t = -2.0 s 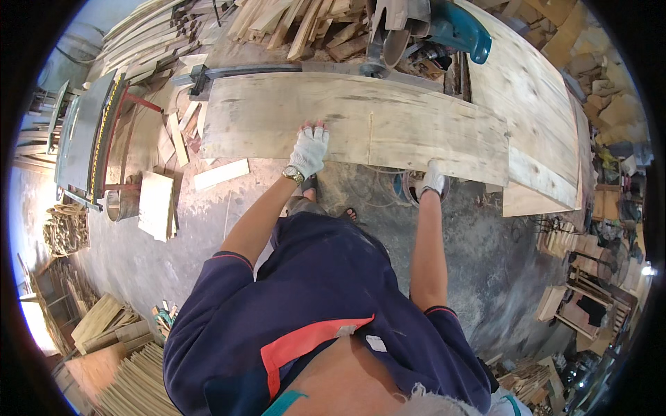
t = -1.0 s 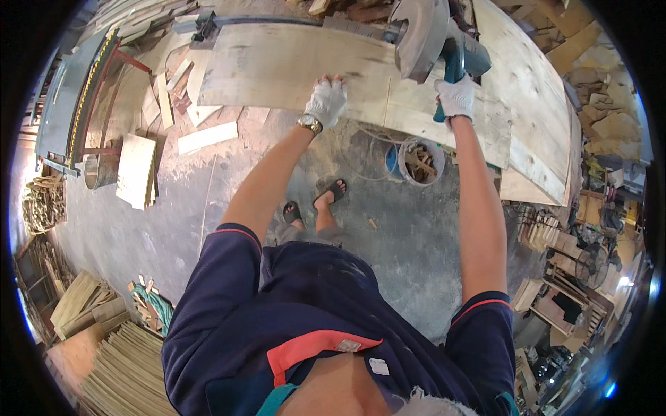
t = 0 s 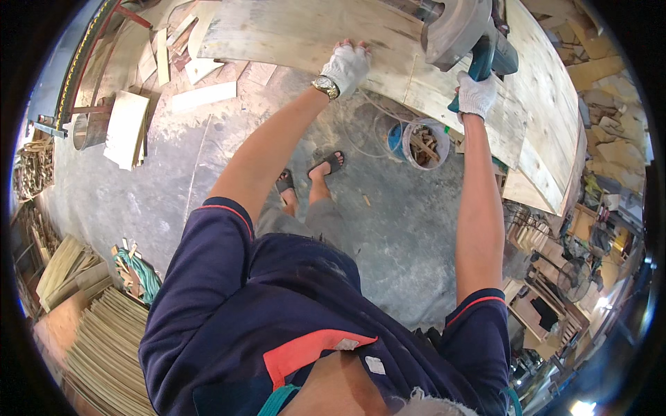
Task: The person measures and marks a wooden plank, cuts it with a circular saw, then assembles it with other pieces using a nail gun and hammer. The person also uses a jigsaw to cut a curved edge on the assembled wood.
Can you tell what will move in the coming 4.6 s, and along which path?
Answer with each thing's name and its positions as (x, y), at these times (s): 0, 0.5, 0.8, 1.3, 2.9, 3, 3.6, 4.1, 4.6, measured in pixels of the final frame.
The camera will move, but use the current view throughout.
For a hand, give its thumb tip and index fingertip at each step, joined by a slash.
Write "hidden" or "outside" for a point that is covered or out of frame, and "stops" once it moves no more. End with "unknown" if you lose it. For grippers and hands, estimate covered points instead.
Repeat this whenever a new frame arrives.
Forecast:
plywood panel with pencilled curve: (312, 35) (312, 38) (314, 35) (320, 30) (480, 172) (493, 174) (540, 114) (550, 161) (541, 174)
plywood panel with yellow stain: (463, 104) (463, 104) (463, 104) (463, 104) (411, 292) (417, 289) (552, 242) (561, 204) (560, 187)
teal miter saw: (470, 36) (467, 38) (466, 38) (500, 10) (515, 3) stops
left hand: (364, 59)/(361, 44) (363, 58)/(358, 44) (356, 63)/(361, 46) (336, 76)/(354, 49) (460, 163)/(459, 153) (481, 163)/(480, 152) (532, 114)/(515, 81) (528, 129)/(521, 121) (524, 161)/(518, 156)
right hand: (461, 73)/(470, 76) (454, 76)/(466, 77) (452, 76)/(464, 76) (553, 18)/(548, 20) (396, 299)/(395, 298) (398, 299)/(397, 299) (536, 253)/(543, 251) (541, 215)/(537, 207) (542, 216)/(539, 211)

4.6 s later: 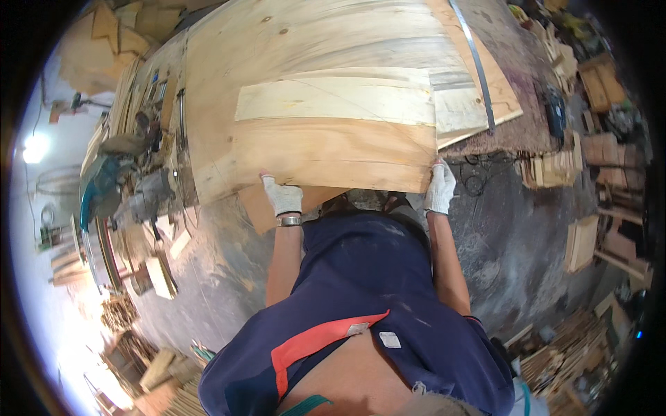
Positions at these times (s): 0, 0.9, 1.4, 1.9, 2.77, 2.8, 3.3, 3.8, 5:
plywood panel with pencilled curve: (335, 130) (342, 127) (479, 69) (519, 103) (528, 56) (524, 50) (346, 40) (325, 127) (337, 124)
plywood panel with yellow stain: (343, 118) (257, 116) (344, 119) (345, 110) (322, 132) (321, 133) (246, 149) stops
left hand: (259, 169)/(274, 159) (288, 166)/(297, 160) (337, 151)/(351, 161) (327, 121)/(331, 123) (334, 177)/(319, 148) (335, 180)/(319, 154) (260, 205)/(246, 199) (281, 207)/(261, 188) (263, 195)/(255, 181)
right hand: (437, 163)/(434, 158) (454, 168)/(444, 165) (540, 179)/(534, 172) (546, 217)/(539, 210) (566, 185)/(561, 176) (566, 182)/(561, 173) (496, 99)/(485, 89) (427, 144)/(431, 138) (422, 154)/(423, 149)

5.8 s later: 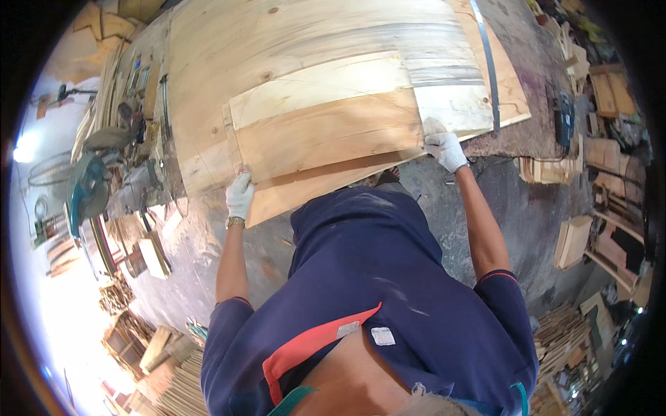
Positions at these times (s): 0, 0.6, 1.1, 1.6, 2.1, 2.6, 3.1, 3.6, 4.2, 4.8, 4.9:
clear air hose with metal coupler: hidden hidden hidden (227, 210) (227, 210) (227, 210) (227, 210) (221, 212) (274, 225) (324, 258) (327, 275)
left hand: (250, 184)/(248, 176) (258, 184)/(255, 171) (267, 178)/(264, 157) (274, 166)/(269, 149) (275, 167)/(270, 149) (276, 172)/(265, 156) (264, 233)/(250, 231) (184, 195)/(179, 201) (241, 252)/(236, 246) (294, 182)/(283, 169) (303, 175)/(295, 163)
right hand: (427, 147)/(427, 143) (433, 146)/(432, 143) (432, 98)/(433, 97) (436, 91)/(438, 94) (444, 89)/(442, 90) (437, 92)/(434, 89) (453, 127)/(455, 126) (410, 244)/(415, 242) (235, 219)/(252, 216) (351, 261)/(340, 257) (362, 282)/(353, 276)

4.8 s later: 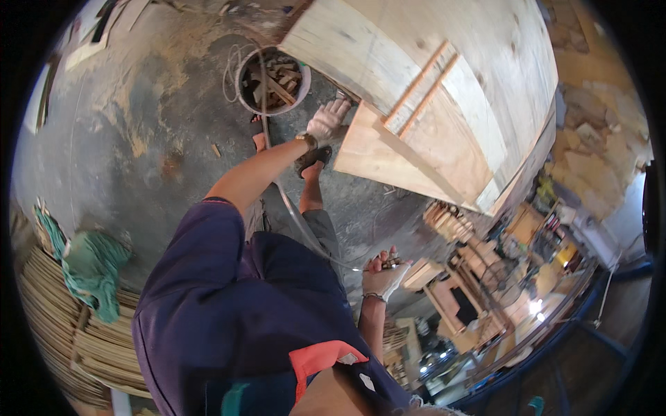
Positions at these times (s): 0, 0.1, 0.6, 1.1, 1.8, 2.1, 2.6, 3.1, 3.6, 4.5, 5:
plywood panel with pencilled curve: (456, 133) (456, 133) (456, 133) (456, 133) (456, 133) (456, 133) (456, 133) (456, 133) (429, 114) (421, 107) (424, 105)
plywood panel with yellow stain: (420, 88) (420, 88) (420, 88) (420, 88) (420, 88) (420, 88) (420, 88) (413, 85) (406, 81) (414, 74) (409, 73)
clear air hose with metal coupler: (291, 208) (282, 225) (247, 240) (266, 232) (339, 243) (370, 270) hidden hidden hidden hidden hidden
teal pneumatic nail gun: hidden hidden hidden (279, 162) (383, 405) outside (484, 397) (511, 224) (508, 177) (505, 183) (505, 183)
left hand: (345, 127)/(345, 104) (348, 123)/(349, 104) (318, 142)/(320, 129) (294, 180)/(285, 174) (411, 411)/(403, 415) outside outside (497, 262)/(513, 236) (361, 134)/(370, 109) (365, 122)/(376, 111) (363, 118)/(370, 107)
right hand: (410, 259)/(394, 247) (396, 272)/(383, 263) (350, 284)/(340, 278) (380, 288)/(371, 277) (402, 326)/(444, 329) (411, 372)/(458, 379) (443, 378)/(480, 383) (483, 263)/(496, 228) (495, 189)/(499, 188) (459, 93)/(470, 84) (457, 89)/(466, 79)

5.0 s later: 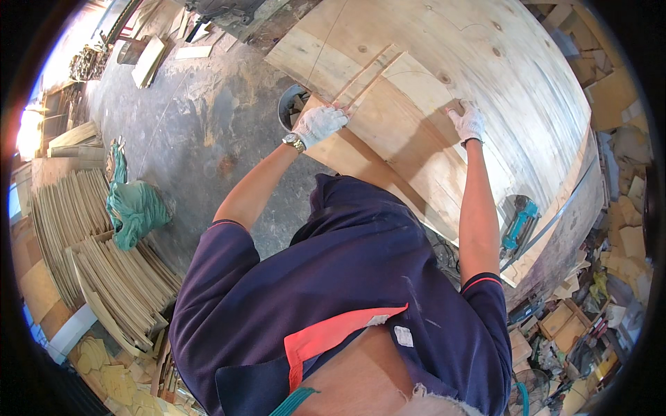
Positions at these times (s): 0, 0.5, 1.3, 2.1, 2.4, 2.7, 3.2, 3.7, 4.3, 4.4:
plywood panel with pencilled curve: (425, 135) (426, 134) (422, 133) (420, 159) (421, 161) (420, 160) (422, 161) (425, 153) stops
plywood panel with yellow stain: (366, 78) (368, 78) (367, 79) (342, 103) (343, 104) (344, 104) (346, 104) (351, 103) stops
teal pneumatic nail gun: (519, 224) (519, 224) (519, 224) (521, 221) (522, 214) (496, 236) (476, 230) (450, 190) stops
left hand: (338, 123)/(347, 116) (337, 124)/(347, 117) (332, 104)/(322, 101) (329, 143)/(321, 140) (328, 146)/(320, 141) (329, 148)/(318, 145) (326, 150)/(318, 147) (339, 154)/(318, 152) stops
right hand: (447, 109)/(461, 101) (447, 109)/(461, 100) (481, 186)/(495, 189) (506, 220)/(521, 221) (511, 213)/(525, 212) (483, 227)/(487, 226) (464, 226)/(470, 223) (436, 198)/(440, 188) stops

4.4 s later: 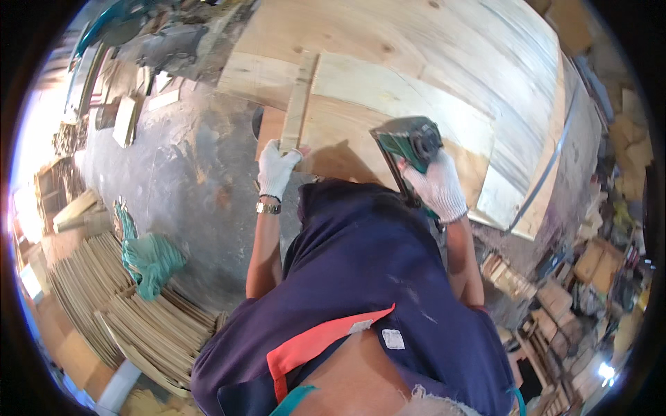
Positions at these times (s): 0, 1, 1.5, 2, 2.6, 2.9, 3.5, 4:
clear air hose with metal coupler: hidden hidden (259, 172) (273, 181) (277, 174) (271, 171) (269, 163) (269, 163)
teal pneumatic nail gun: (411, 154) (323, 197) (231, 211) (284, 156) (303, 127) (302, 121) (304, 113) (304, 113)
left hand: (306, 148)/(289, 150) (298, 185)/(322, 172) (228, 219)/(237, 200) (284, 154)/(299, 151) (331, 122)/(334, 121) (334, 117)/(334, 116) (334, 123)/(332, 114) (273, 246)/(273, 249)
right hand: (402, 166)/(405, 152) (340, 206)/(329, 175) (295, 94)/(295, 71) (273, 41)/(279, 22) (270, 37)/(276, 22) (265, 43)/(275, 25) (270, 51)/(273, 33) (258, 4)/outside

